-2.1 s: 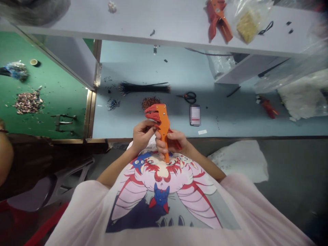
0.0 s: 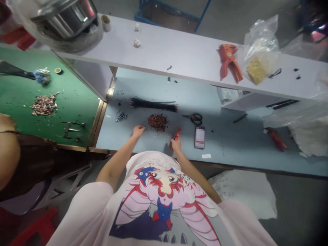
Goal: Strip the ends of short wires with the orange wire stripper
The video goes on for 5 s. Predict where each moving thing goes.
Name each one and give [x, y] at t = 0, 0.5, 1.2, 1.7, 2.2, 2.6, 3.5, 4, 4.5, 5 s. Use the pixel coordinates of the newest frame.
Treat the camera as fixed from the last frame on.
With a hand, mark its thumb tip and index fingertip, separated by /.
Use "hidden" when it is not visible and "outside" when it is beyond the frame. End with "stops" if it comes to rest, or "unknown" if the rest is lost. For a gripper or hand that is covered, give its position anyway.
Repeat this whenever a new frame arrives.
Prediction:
orange wire stripper: [177, 136] [183, 135] [172, 134] [174, 137] [176, 136] [179, 137] [174, 138] [167, 133] [170, 137] [167, 149]
short black wire: [144, 128] [144, 130] [145, 135] [159, 151] [159, 151] [162, 151] [161, 152] [157, 147] [151, 138] [147, 140]
right hand: [170, 139]/[171, 139] [175, 137]/[176, 136] [166, 145]/[166, 139] [163, 152]/[163, 145] [163, 147]/[165, 143] [167, 145]/[169, 142] [165, 146]/[167, 143] [160, 141]/[161, 138] [168, 146]/[165, 142] [166, 158]/[162, 153]

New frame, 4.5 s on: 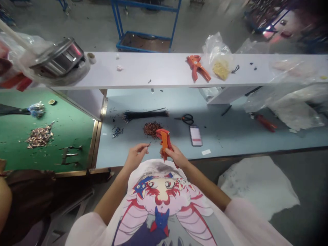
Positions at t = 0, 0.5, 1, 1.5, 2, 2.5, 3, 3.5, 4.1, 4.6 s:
orange wire stripper: [165, 141] [165, 153] [166, 154] [168, 155] [167, 151] [168, 149] [167, 154] [164, 154] [162, 154] [161, 153]
short black wire: [148, 146] [144, 148] [149, 151] [151, 152] [149, 151] [146, 149] [148, 151] stops
left hand: [148, 148]/[149, 146] [145, 148]/[146, 147] [149, 152]/[151, 151] [152, 153]/[154, 153] [150, 152]/[151, 151] [145, 152]/[146, 151] stops
right hand: [164, 149]/[161, 147] [165, 161]/[161, 158] [167, 164]/[161, 161] [167, 165]/[165, 164] [165, 162]/[171, 166] [169, 160]/[168, 159] [167, 167]/[164, 166] [164, 169]/[161, 167] [160, 168]/[163, 170] [162, 162]/[163, 165]

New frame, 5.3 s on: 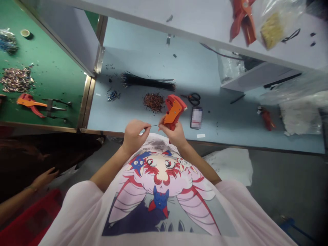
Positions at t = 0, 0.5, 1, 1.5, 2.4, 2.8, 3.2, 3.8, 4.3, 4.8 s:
orange wire stripper: [174, 112] [195, 108] [166, 116] [166, 121] [164, 122] [163, 120] [161, 119] [155, 125] stops
short black wire: [151, 126] [135, 121] [140, 116] [148, 116] [146, 118] [143, 118] [133, 116] [144, 120] [144, 126] [134, 123]
left hand: [149, 128]/[151, 128] [136, 123]/[137, 124] [141, 118]/[141, 117] [147, 118]/[149, 117] [145, 119]/[147, 118] [143, 119]/[145, 119] [133, 118]/[133, 118] [142, 122]/[142, 123] [142, 127]/[142, 129] [134, 124]/[134, 126]
right hand: [159, 125]/[162, 122] [174, 117]/[178, 114] [161, 127]/[160, 124] [167, 136]/[161, 133] [162, 137]/[160, 136] [159, 131]/[163, 136] [163, 127]/[164, 122] [155, 119]/[154, 116] [154, 123]/[154, 125] [160, 114]/[157, 112]

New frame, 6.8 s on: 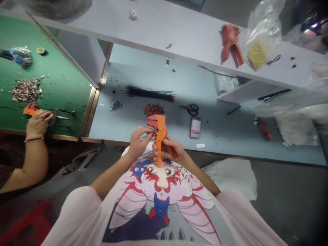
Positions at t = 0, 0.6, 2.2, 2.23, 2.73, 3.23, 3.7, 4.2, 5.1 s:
orange wire stripper: [160, 131] [163, 132] [172, 128] [172, 128] [173, 132] [174, 130] [165, 115] [171, 116] [181, 117]
short black wire: [153, 132] [155, 137] [137, 124] [138, 124] [144, 113] [136, 118] [129, 124] stops
left hand: [152, 133]/[153, 133] [155, 136]/[158, 137] [137, 126]/[138, 126] [138, 124]/[139, 124] [146, 112]/[146, 113] [147, 112]/[147, 112] [130, 122]/[129, 123] stops

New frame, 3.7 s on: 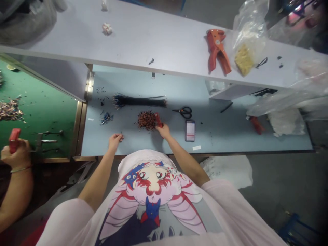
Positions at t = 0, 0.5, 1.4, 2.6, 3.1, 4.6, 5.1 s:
orange wire stripper: [159, 122] [165, 122] [175, 123] [171, 132] [156, 139] [156, 147] [157, 147]
short black wire: [122, 136] [121, 134] [121, 134] [126, 140] [135, 138] [137, 144] [138, 143]
left hand: [123, 134]/[122, 135] [121, 134]/[122, 134] [121, 133]/[121, 134] [125, 138]/[124, 138] [136, 140]/[136, 137] [137, 145]/[138, 144] [137, 145]/[138, 144]

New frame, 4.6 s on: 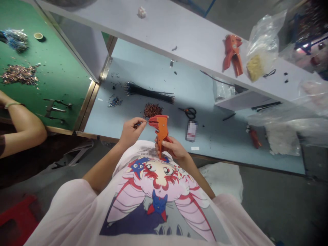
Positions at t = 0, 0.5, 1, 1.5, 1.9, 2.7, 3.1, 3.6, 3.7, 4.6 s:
orange wire stripper: [162, 129] [163, 129] [164, 127] [169, 123] [166, 124] [159, 130] [158, 127] [160, 127] [162, 126] [169, 122]
short black wire: [146, 122] [146, 122] [144, 122] [138, 121] [142, 122] [139, 122] [138, 121] [140, 121] [142, 122] [136, 125]
left hand: [145, 123]/[146, 124] [145, 123]/[146, 123] [144, 123]/[143, 123] [137, 121]/[138, 123] [141, 123]/[141, 124] [138, 123]/[138, 124] [137, 122]/[138, 124] [138, 122]/[139, 124] [140, 123]/[140, 123] [138, 126]/[139, 127]
right hand: [162, 142]/[157, 141] [163, 142]/[158, 141] [161, 140]/[159, 141] [167, 133]/[163, 135] [163, 138]/[159, 134] [158, 147]/[152, 144] [156, 144]/[152, 144] [157, 143]/[155, 144] [158, 142]/[156, 143] [163, 131]/[167, 130]

